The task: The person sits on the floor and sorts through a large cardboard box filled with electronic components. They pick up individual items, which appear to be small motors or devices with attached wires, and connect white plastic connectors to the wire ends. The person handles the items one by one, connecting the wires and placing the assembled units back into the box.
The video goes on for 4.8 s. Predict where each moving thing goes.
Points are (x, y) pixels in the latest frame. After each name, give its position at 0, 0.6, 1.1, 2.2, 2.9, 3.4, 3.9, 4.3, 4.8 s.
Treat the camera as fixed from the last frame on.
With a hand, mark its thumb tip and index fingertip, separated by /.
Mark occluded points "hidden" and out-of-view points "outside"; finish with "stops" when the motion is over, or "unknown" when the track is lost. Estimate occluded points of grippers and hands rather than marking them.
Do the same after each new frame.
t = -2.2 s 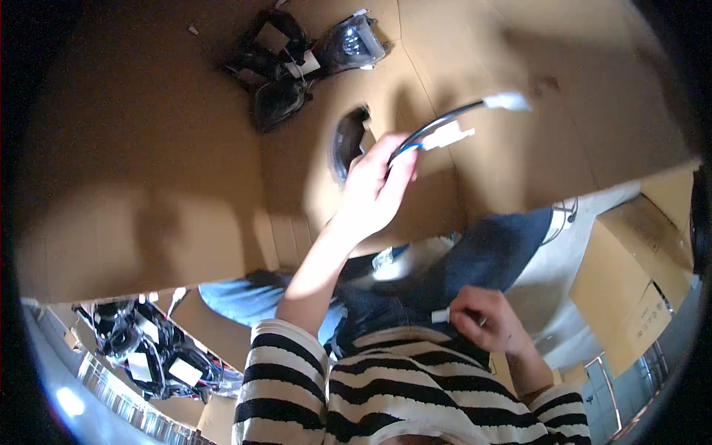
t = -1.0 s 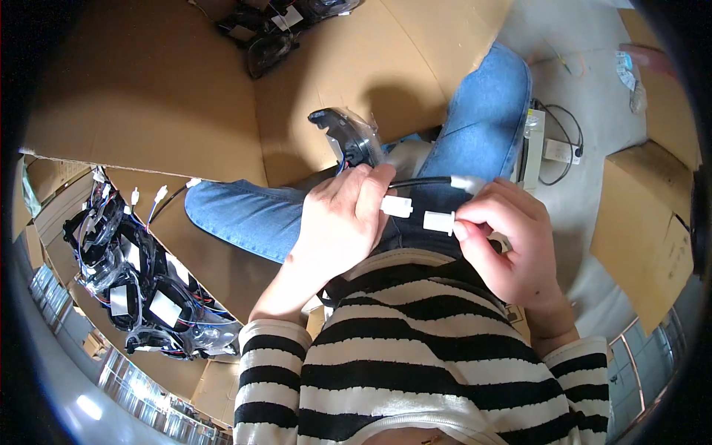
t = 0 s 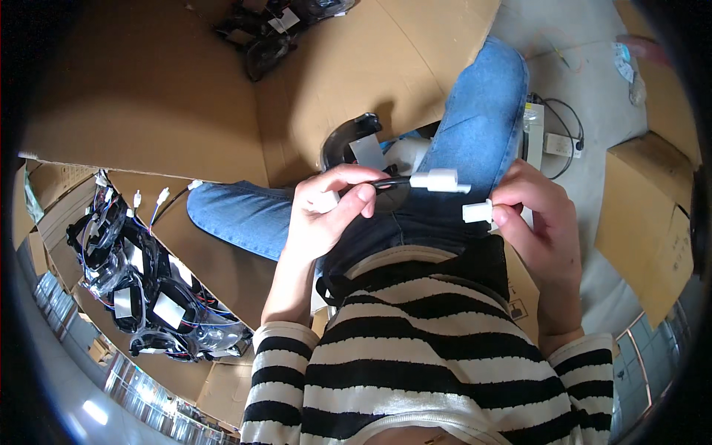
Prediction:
black lamp with wires: (354, 147) (370, 153) (380, 162) hidden hidden hidden hidden hidden hidden
black lamp with wires: (237, 31) (237, 31) (237, 31) (237, 31) (249, 40) (224, 40) (337, 119) (328, 142) (345, 148)
white plastic test connector: (477, 212) (476, 213) (468, 207) (440, 197) (413, 137) (403, 154) (397, 207) (405, 205) (406, 207)
left hand: (368, 188)/(381, 177) (369, 195)/(378, 211) (372, 196)/(380, 212) (124, 185)/(113, 173) (233, 41)/(227, 49) (200, 44)/(209, 44) (302, 114)/(315, 91) (359, 188)/(372, 148) (359, 195)/(372, 153)
right hand: (498, 210)/(500, 209) (498, 209)/(498, 205) (499, 208)/(497, 199) (457, 197)/(461, 192) (432, 133)/(428, 133) (421, 155)/(417, 144) (417, 206)/(417, 200) (424, 211)/(424, 203) (430, 212)/(435, 209)

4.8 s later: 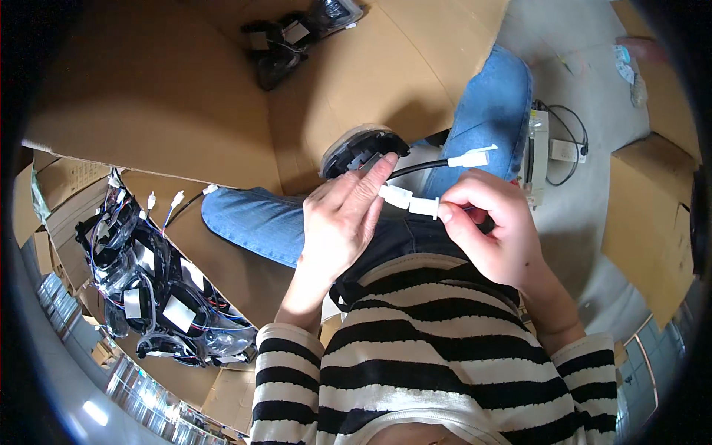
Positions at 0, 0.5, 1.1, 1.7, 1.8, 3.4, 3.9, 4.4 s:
black lamp with wires: (363, 154) (363, 161) (367, 170) (368, 170) (370, 170) (360, 187) (111, 363) hidden
white plastic test connector: (424, 207) (427, 208) (423, 207) (424, 217) (425, 216) (493, 229) (471, 220) (443, 180)
left hand: (376, 199)/(390, 157) (379, 201)/(395, 160) (387, 207)/(396, 167) (393, 213)/(403, 177) (393, 213)/(403, 177) (326, 267)/(329, 241) (81, 385)/(77, 394) (265, 59)/(268, 48)
right hand: (446, 212)/(451, 209) (450, 216)/(453, 212) (444, 213)/(451, 209) (443, 223)/(452, 223) (443, 222)/(452, 221) (510, 228)/(512, 228) (487, 217)/(490, 217) (463, 177)/(461, 177)

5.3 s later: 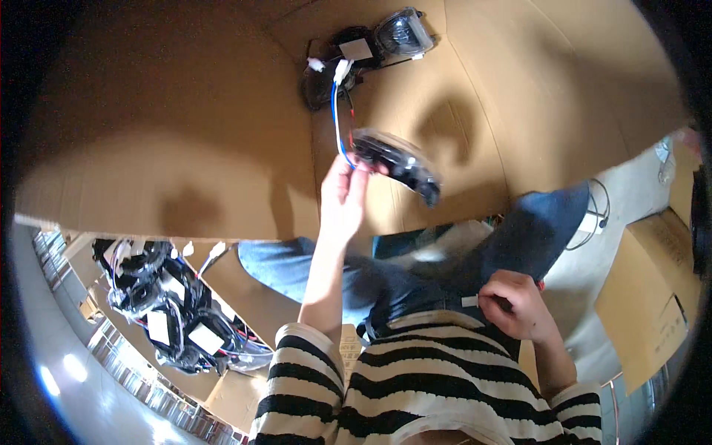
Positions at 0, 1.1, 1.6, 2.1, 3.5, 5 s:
black lamp with wires: (397, 165) (428, 317) (446, 328) (454, 313) (437, 302) hidden
white plastic test connector: (469, 301) (466, 355) (468, 363) (471, 340) (492, 339) (494, 306)
left hand: (362, 159)/(373, 160) (427, 339)/(425, 341) (436, 359)/(426, 357) (445, 329)/(438, 339) (421, 332)/(438, 323) (300, 153)/(293, 142)
right hand: (484, 305)/(485, 302) (481, 354)/(483, 354) (483, 360)/(486, 362) (481, 340)/(485, 338) (511, 344)/(513, 348) (506, 309)/(507, 311)

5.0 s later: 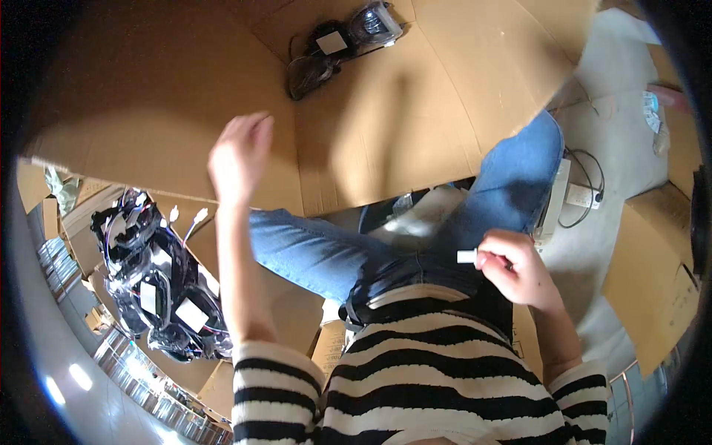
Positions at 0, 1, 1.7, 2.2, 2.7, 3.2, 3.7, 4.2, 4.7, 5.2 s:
black lamp with wires: (332, 41) (336, 54) (323, 47) (374, 180) (380, 228) (397, 234) (413, 232) (389, 225) (399, 222) (390, 223)
white plastic test connector: (466, 257) (452, 210) (446, 220) (441, 274) (433, 318) (452, 311) (488, 327) (482, 309) (486, 300) (480, 313)
left hand: (265, 123)/(261, 115) (315, 46)/(319, 57) (312, 40)/(324, 51) (381, 191)/(390, 159) (413, 300)/(422, 280) (424, 307)/(431, 301) (411, 297)/(423, 291) (413, 287)/(426, 282) (402, 286)/(414, 279) (397, 291)/(409, 281)
right hand: (481, 259)/(483, 261) (464, 212)/(462, 213) (465, 220)/(463, 224) (458, 277)/(462, 278) (452, 320)/(459, 318) (471, 316)/(477, 315) (506, 328)/(506, 330) (492, 306)/(494, 308) (503, 305)/(503, 312) (496, 317)/(500, 321)

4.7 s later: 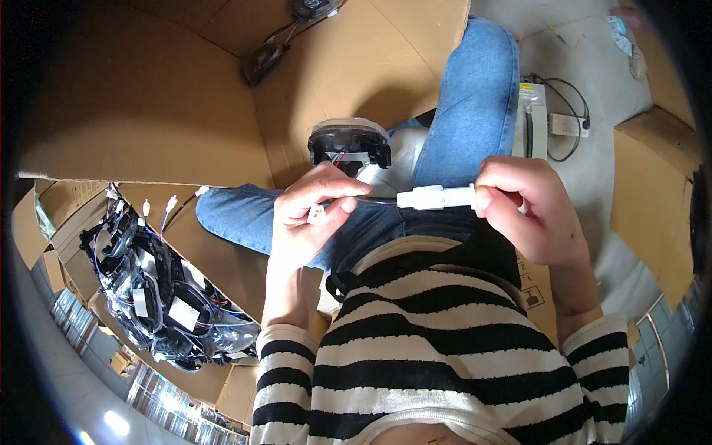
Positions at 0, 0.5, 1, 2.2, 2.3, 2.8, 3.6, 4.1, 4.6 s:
black lamp with wires: (349, 147) (341, 152) (335, 176) hidden hidden hidden (135, 345) stops
black lamp with wires: (260, 63) (260, 63) (260, 63) (259, 58) (259, 64) (272, 76) (324, 68) (336, 133) (340, 125)
white plastic test connector: (459, 197) (456, 213) (478, 210) (419, 152) (417, 141) (404, 123) (395, 131) (420, 185) (409, 166)
left hand: (357, 205)/(366, 190) (354, 213)/(363, 196) (245, 260)/(246, 241) (289, 49)/(279, 41) (298, 47)/(287, 35) (315, 61)/(311, 65) (360, 102)/(349, 64) (382, 192)/(389, 142) (377, 186)/(391, 130)
right hand: (485, 199)/(488, 209) (479, 215)/(486, 220) (497, 211)/(499, 219) (434, 147)/(432, 152) (432, 137)/(428, 140) (417, 116)/(419, 120) (413, 127)/(419, 128) (445, 188)/(447, 189) (430, 172)/(433, 175)

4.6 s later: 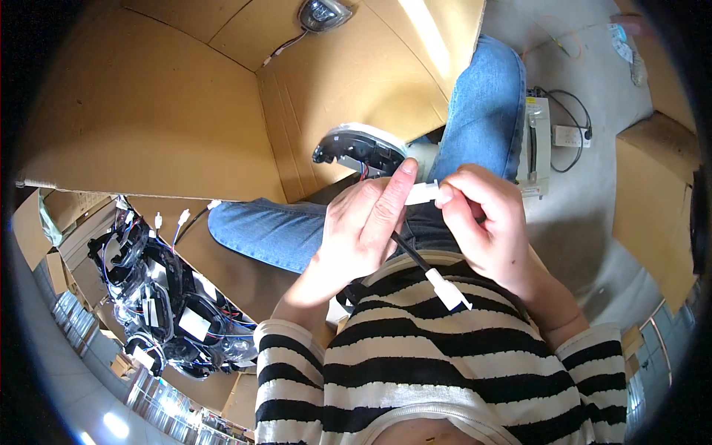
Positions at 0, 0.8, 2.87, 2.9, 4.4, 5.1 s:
black lamp with wires: (362, 151) (360, 151) (202, 320) stops
black lamp with wires: (325, 13) (325, 13) (325, 13) (324, 17) (289, 199) (356, 235)
white plastic test connector: (426, 192) (453, 230) (441, 154) (441, 152) (427, 251) (433, 290)
left hand: (394, 208)/(412, 161) (394, 224)/(405, 205) (304, 42)/(315, 40) (301, 41)/(312, 37) (374, 193)/(372, 154) (419, 320)/(432, 300)
right hand: (445, 199)/(448, 201) (473, 230)/(468, 228) (454, 148)/(449, 148) (453, 145)/(448, 145) (443, 244)/(441, 242) (452, 273)/(451, 275)

